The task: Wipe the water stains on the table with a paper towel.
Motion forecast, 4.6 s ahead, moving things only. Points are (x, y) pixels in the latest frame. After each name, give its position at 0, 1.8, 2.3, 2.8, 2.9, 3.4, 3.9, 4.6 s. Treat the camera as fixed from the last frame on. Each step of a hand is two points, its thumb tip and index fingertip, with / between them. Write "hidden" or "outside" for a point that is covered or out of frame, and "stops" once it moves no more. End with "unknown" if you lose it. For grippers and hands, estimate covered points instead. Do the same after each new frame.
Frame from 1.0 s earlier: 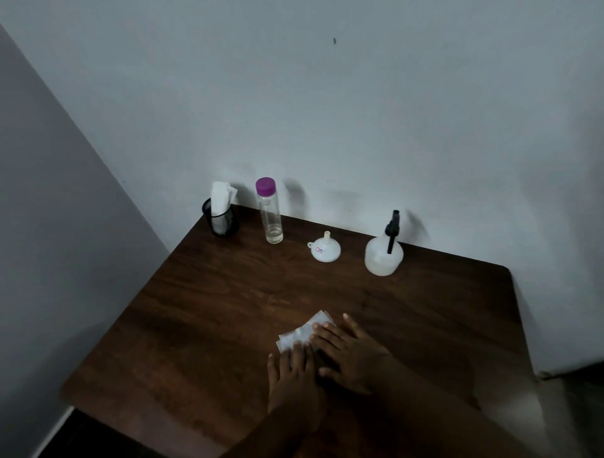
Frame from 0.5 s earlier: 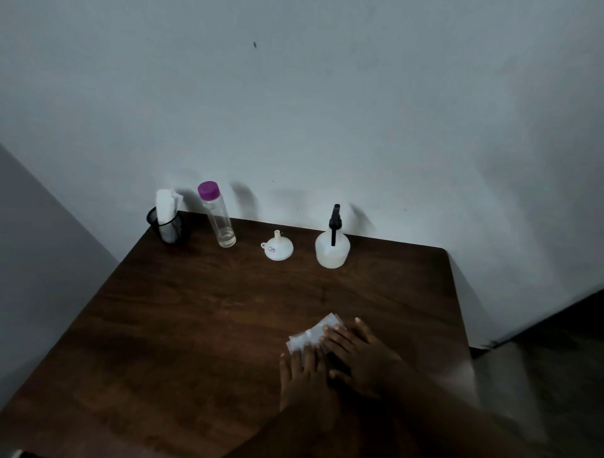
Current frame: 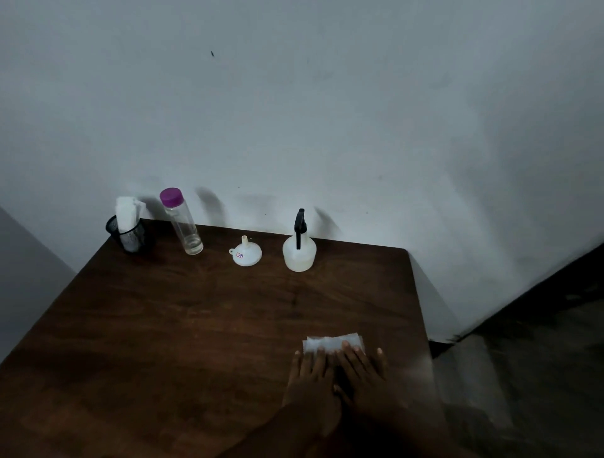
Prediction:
folded white paper towel: (332, 346) hidden hidden (92, 365) (111, 370) (198, 376) (262, 374) (325, 373)

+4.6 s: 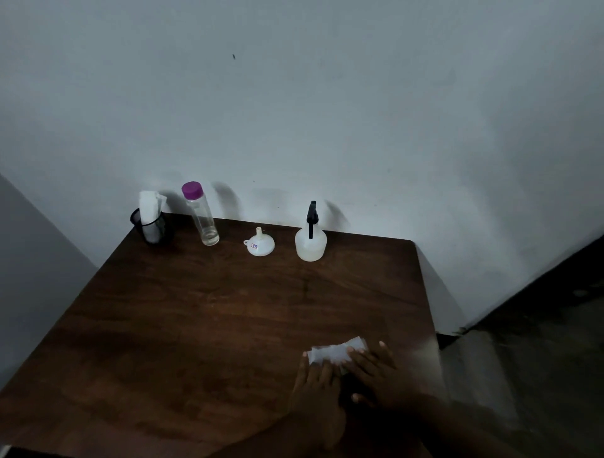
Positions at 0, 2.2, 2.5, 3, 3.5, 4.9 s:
folded white paper towel: (337, 352) (115, 353) (129, 371) (205, 378) (285, 381) (362, 427)
left hand: (343, 402)/(336, 368) (107, 413)/(111, 385) (144, 431)/(145, 410) (233, 434)/(221, 408) outside/(307, 450) outside/(351, 417)
right hand: (352, 389)/(348, 364) (90, 397)/(81, 363) (142, 386)/(139, 370) (220, 389)/(213, 380) (305, 393)/(289, 379) (368, 455)/(363, 457)

